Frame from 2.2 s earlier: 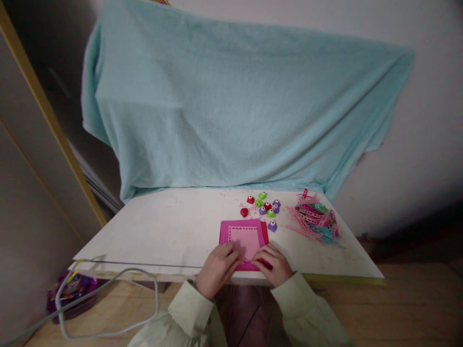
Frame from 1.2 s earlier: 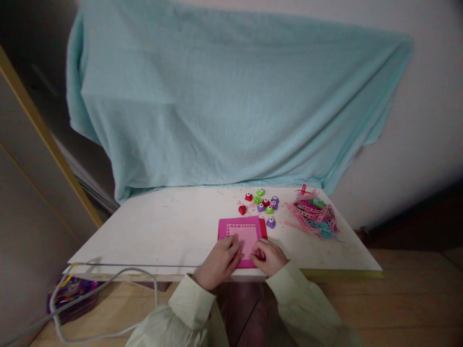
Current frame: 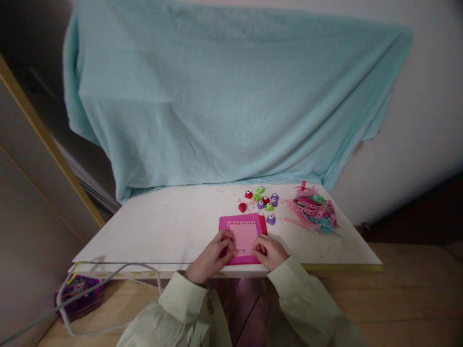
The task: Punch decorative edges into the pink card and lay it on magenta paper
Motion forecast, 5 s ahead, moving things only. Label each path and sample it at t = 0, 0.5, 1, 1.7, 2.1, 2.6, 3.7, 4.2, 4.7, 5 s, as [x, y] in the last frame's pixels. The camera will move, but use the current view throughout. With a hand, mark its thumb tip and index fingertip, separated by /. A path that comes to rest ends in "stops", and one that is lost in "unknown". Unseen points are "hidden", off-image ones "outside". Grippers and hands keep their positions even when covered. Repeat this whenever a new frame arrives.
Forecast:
left hand: [236, 252]/[236, 255] [236, 253]/[237, 254] [237, 255]/[247, 256] [236, 255]/[247, 256] [236, 255]/[247, 256] [242, 252]/[240, 252] [238, 258]/[253, 255] [241, 256]/[253, 256] [242, 246]/[245, 244] [244, 249]/[241, 250]
right hand: [254, 251]/[255, 252] [255, 251]/[255, 252] [262, 244]/[261, 240] [257, 268]/[248, 255] [263, 264]/[256, 259] [260, 251]/[260, 253] [260, 252]/[262, 254] [266, 266]/[255, 257] [271, 266]/[261, 260] [270, 264]/[260, 252]

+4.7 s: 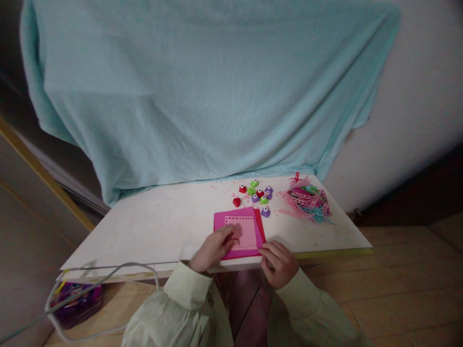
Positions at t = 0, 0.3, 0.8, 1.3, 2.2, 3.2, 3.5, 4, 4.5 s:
light pink card with punched edges: [240, 232] [240, 232] [240, 233] [239, 232] [239, 232] [239, 233] [239, 233] [240, 232] [243, 243]
left hand: [237, 240]/[240, 238] [238, 243]/[236, 245] [238, 245]/[236, 244] [232, 245]/[236, 246] [225, 250]/[242, 242] [220, 258]/[241, 250] [205, 258]/[230, 250] [203, 259]/[226, 250] [206, 258]/[226, 247]
right hand: [266, 257]/[256, 253] [265, 256]/[255, 245] [254, 247]/[247, 239] [247, 259]/[237, 251] [260, 258]/[252, 251] [256, 263]/[245, 250] [256, 262]/[245, 250] [256, 259]/[247, 252] [267, 251]/[260, 248]

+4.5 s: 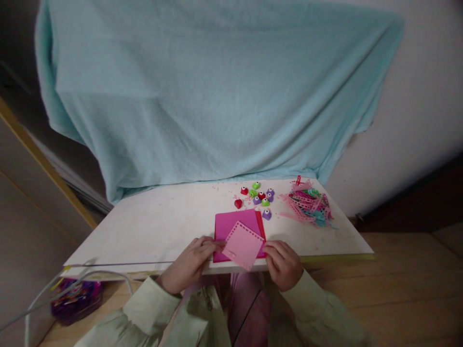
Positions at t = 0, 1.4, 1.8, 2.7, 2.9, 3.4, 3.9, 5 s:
light pink card with punched edges: [244, 245] [244, 236] stops
narrow pink paper strip: hidden hidden hidden hidden hidden hidden [239, 256] [251, 265]
left hand: [207, 258]/[227, 248] [228, 246]/[233, 238] [226, 246]/[232, 238] [227, 247]/[233, 240] [227, 247]/[232, 240] [227, 247]/[232, 239] [230, 248]/[232, 239] [231, 247]/[232, 239]
right hand: [268, 253]/[260, 250] [229, 251]/[228, 252] [229, 252]/[226, 254] [233, 254]/[231, 253] [233, 252]/[231, 254] [234, 252]/[230, 256] [241, 263]/[237, 257] [252, 258]/[244, 250]

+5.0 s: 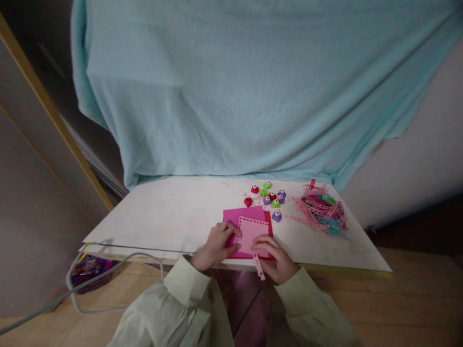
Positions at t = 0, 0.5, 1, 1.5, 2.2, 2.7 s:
narrow pink paper strip: [259, 267] [257, 271] [250, 261] [260, 271] [269, 273] hidden
right hand: [260, 259]/[253, 250] [261, 260]/[254, 252] [259, 258]/[258, 259] [271, 269]/[270, 270] [283, 272]/[281, 274] [317, 217]/[321, 200]

